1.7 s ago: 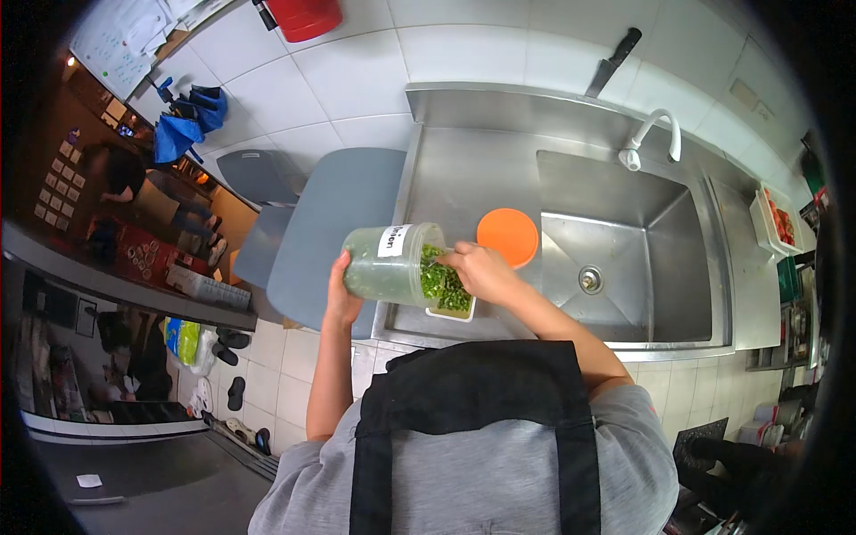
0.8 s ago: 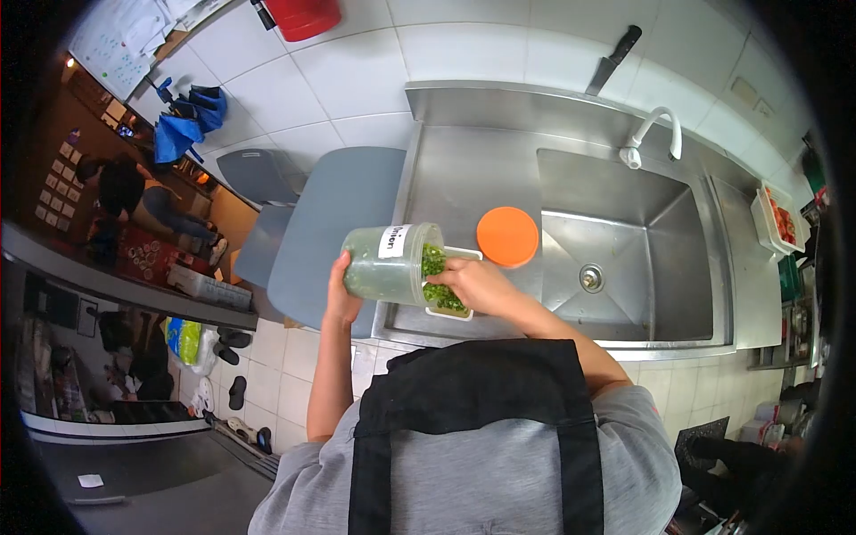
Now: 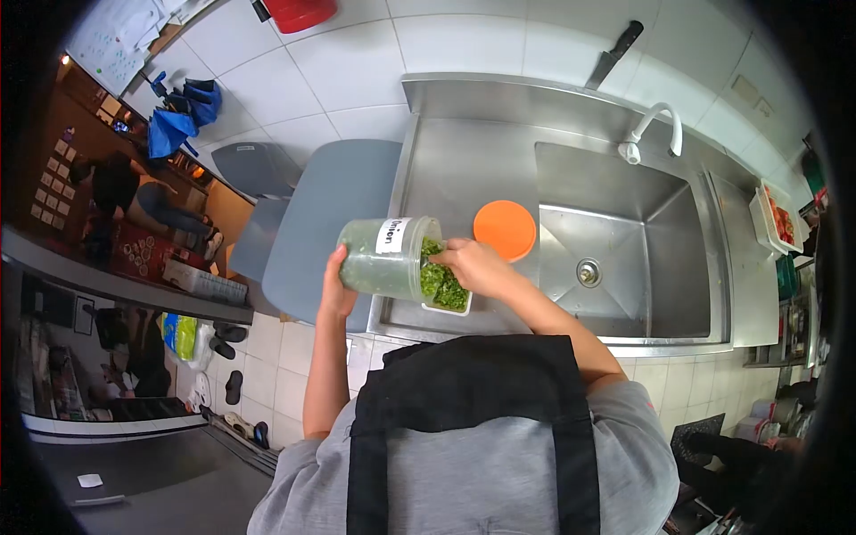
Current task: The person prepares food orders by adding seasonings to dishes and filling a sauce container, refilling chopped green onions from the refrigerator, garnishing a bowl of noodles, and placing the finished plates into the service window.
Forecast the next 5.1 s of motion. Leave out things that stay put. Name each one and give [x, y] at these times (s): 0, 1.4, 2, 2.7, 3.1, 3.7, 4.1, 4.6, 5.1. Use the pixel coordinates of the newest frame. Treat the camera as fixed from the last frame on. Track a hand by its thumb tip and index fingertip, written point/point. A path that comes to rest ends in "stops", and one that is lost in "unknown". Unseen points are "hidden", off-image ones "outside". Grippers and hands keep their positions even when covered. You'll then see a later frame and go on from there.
clear labeled tub of chopped green onions: [388, 258] [386, 257] [387, 257] [384, 254] [351, 249] [363, 235] [414, 251] [433, 364] [440, 518]
round orange lid: [504, 230] [504, 230] [504, 230] [504, 230] [504, 230] [504, 212] [455, 265] [419, 486] outside
small metal spoon: [431, 259] [436, 274] [446, 265] [464, 259] [460, 302] stops
left hand: [339, 246]/[358, 236] [335, 249]/[355, 238] [337, 251]/[357, 240] [326, 252]/[351, 237] [319, 269]/[361, 242] [324, 258]/[370, 235] [365, 220]/[416, 217] [413, 275]/[459, 303] [475, 451]/[497, 468]
right hand: [457, 265]/[434, 259] [461, 273]/[445, 271] [473, 265]/[460, 262] [488, 267]/[480, 262] [460, 270]/[465, 266] [484, 236]/[507, 194] [434, 321]/[425, 235] [387, 439]/[426, 429] outside

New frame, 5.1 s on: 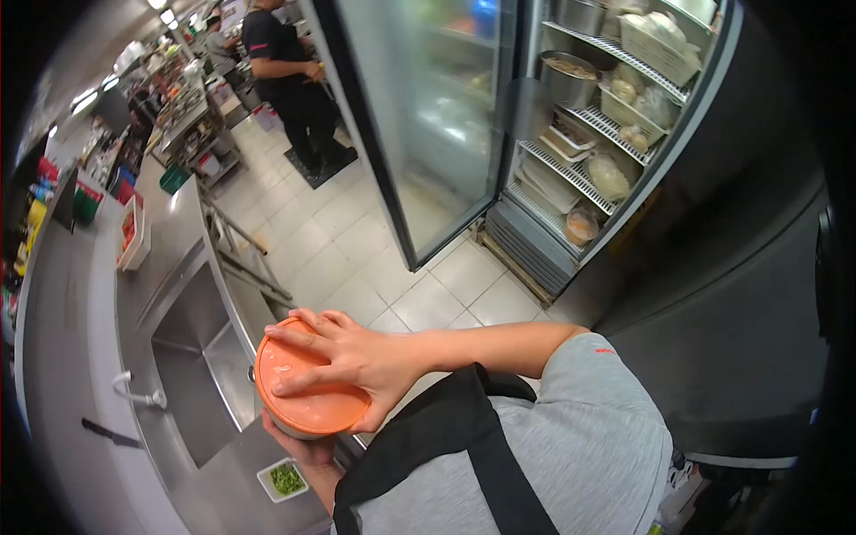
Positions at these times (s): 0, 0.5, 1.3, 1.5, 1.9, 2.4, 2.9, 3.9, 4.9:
clear labeled tub of chopped green onions: [301, 391] [430, 229] [468, 107] [521, 85] outside outside hidden hidden hidden
round orange lid: [313, 377] [493, 194] [488, 78] [554, 67] hidden outside hidden hidden hidden
glass refrigerator door: [428, 114] [428, 114] [428, 114] [428, 114] [428, 114] [422, 14] [428, 32] [566, 145] [566, 145]
left hand: [259, 413]/[281, 379] [370, 236]/[400, 223] [407, 129]/[442, 115] [447, 106]/[472, 98] [373, 76]/[341, 50] [368, 104]/[340, 103] [421, 132]/[365, 125] unknown
right hand: [358, 417]/[285, 390] [480, 277]/[441, 201] [520, 138]/[538, 84] [540, 114]/[588, 96] outside outside [456, 296]/[440, 285] [286, 475]/[269, 467] [261, 452]/[255, 441]

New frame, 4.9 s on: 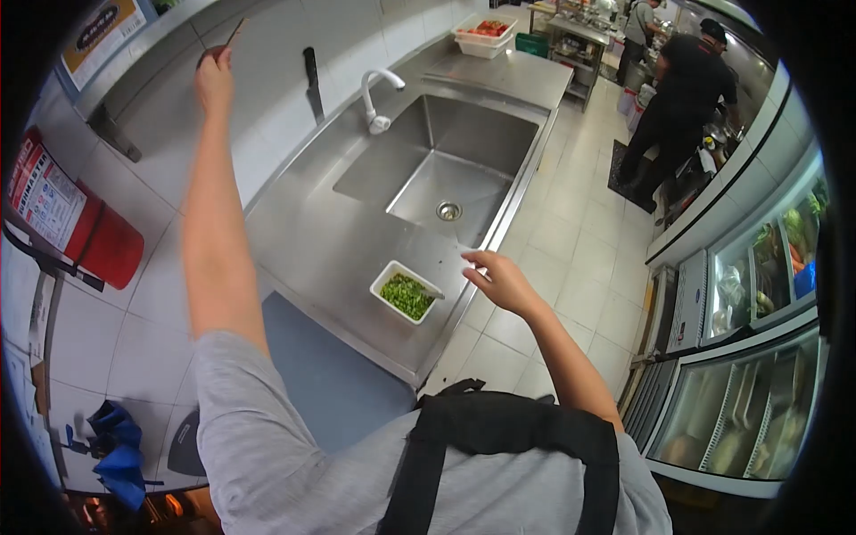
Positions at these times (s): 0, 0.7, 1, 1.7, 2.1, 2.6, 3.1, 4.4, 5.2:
small white rectangular green onion tray: [405, 293] [472, 273] [583, 213] [617, 130] [637, 103] [600, 52] [572, 24] outside outside
small metal spoon: [433, 293] [490, 283] [594, 228] [625, 141] [644, 114] [606, 58] [576, 28] outside outside
small pale stick in a dark wrapper: [233, 36] [420, 262] [540, 173] [584, 101] [622, 68] [577, 43] hidden outside hidden
left hand: [229, 49]/[226, 54] [422, 275]/[419, 270] [544, 183]/[548, 183] [587, 104]/[588, 109] [624, 69]/[623, 72] [581, 43]/[578, 44] [570, 25]/[562, 21] outside outside
right hand: [464, 272]/[466, 259] [497, 275]/[500, 280] [602, 222]/[602, 229] [629, 136]/[630, 141] [646, 108]/[646, 113] [607, 54]/[608, 57] [578, 25]/[577, 27] outside outside

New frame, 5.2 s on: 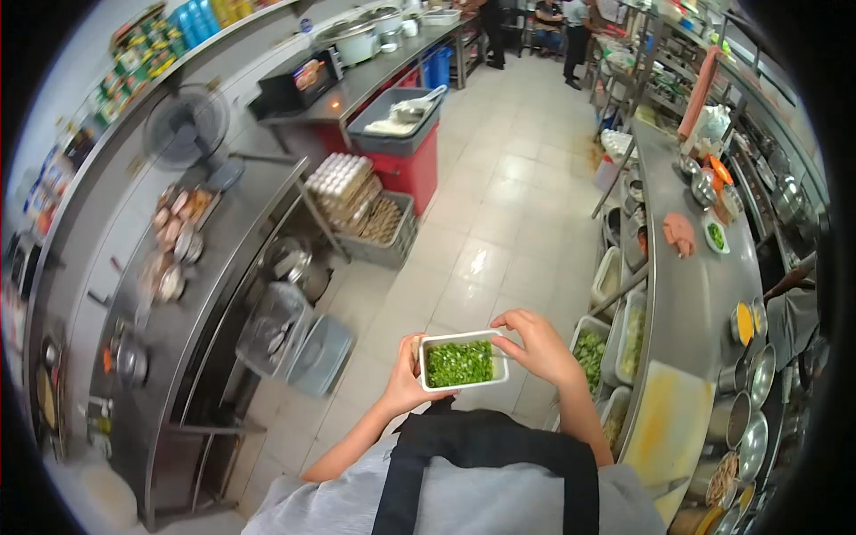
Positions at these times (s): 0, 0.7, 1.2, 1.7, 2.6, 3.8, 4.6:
small white rectangular green onion tray: [463, 361] [503, 117] [525, 68] [530, 40] [515, 23] [471, 12] [467, 1]
small metal spoon: [552, 335] [522, 119] [543, 71] [541, 44] [523, 25] [477, 14] [472, 3]
small pale stick in a dark wrapper: hidden hidden [501, 60] [494, 51] [500, 20] [466, 13] [463, 4]
left hand: [458, 389]/[432, 337] [503, 131]/[489, 114] [520, 72]/[517, 62] [498, 50]/[498, 53] [502, 20]/[502, 22] [468, 13]/[469, 14] [464, 3]/[465, 5]
right hand: [500, 337]/[500, 329] [514, 112]/[513, 113] [535, 67]/[535, 69] [538, 39]/[538, 41] [521, 22]/[521, 23] [479, 6]/[480, 8] [470, 1]/[470, 1]

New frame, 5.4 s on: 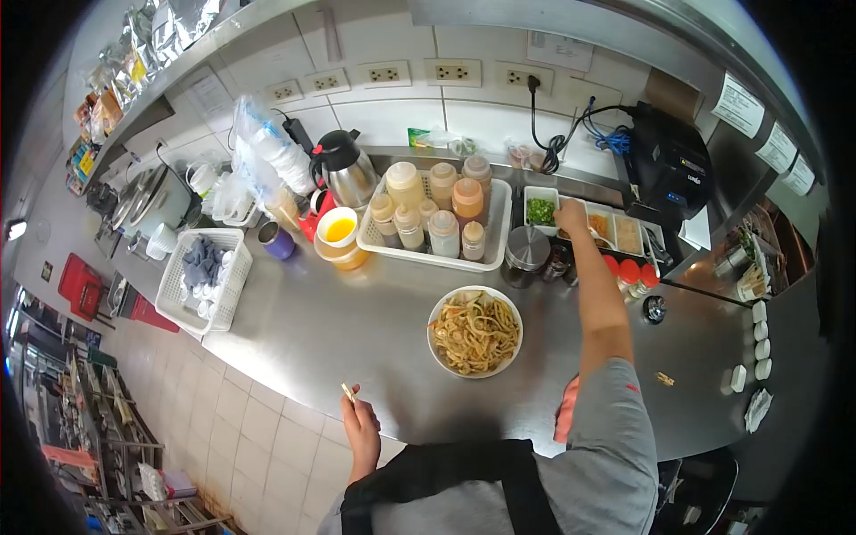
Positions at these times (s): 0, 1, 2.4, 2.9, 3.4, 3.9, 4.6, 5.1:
small pale stick in a dark wrapper: [350, 395] [623, 477] [600, 462] [598, 458] [595, 459] hidden hidden hidden
pink cleaning cloth: [567, 408] [567, 408] [567, 408] [567, 408] [567, 408] [567, 408] [583, 404] [487, 382]
left hand: [355, 396]/[360, 386] [529, 497]/[536, 489] [562, 479]/[574, 456] [564, 477]/[575, 460] [564, 478]/[577, 459] [525, 477]/[532, 465] [446, 358]/[448, 352] [444, 357]/[450, 355]
right hand: [552, 210]/[560, 209] [620, 475]/[610, 469] [596, 469]/[591, 465] [595, 461]/[591, 461] [590, 463]/[587, 460] [598, 483]/[599, 488] [593, 424]/[600, 412] [490, 399]/[490, 392]

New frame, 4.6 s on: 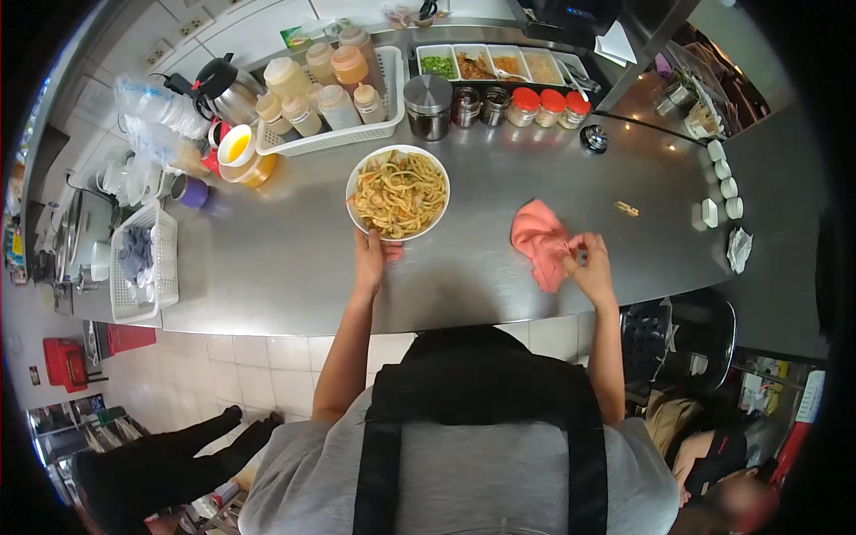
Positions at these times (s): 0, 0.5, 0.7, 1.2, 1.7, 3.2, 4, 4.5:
pink cleaning cloth: [542, 242] [432, 243] [412, 290] [550, 217] [522, 210] [512, 205] stops
white bowl of noodles: [397, 193] [398, 193] [400, 192] [410, 211] [420, 221] [419, 204] stops
left hand: [374, 228]/[376, 222] [372, 228]/[379, 225] [376, 224]/[379, 224] [397, 252]/[393, 245] [403, 263]/[399, 255] [377, 233]/[376, 228] [405, 244]/[395, 239] [389, 233]/[381, 222]
right hand: [560, 259]/[563, 245] [435, 258]/[433, 251] [437, 300]/[429, 298] [571, 211]/[574, 208] [487, 219]/[485, 217] [458, 174]/[458, 170] [466, 190]/[467, 187] [457, 170]/[456, 167]

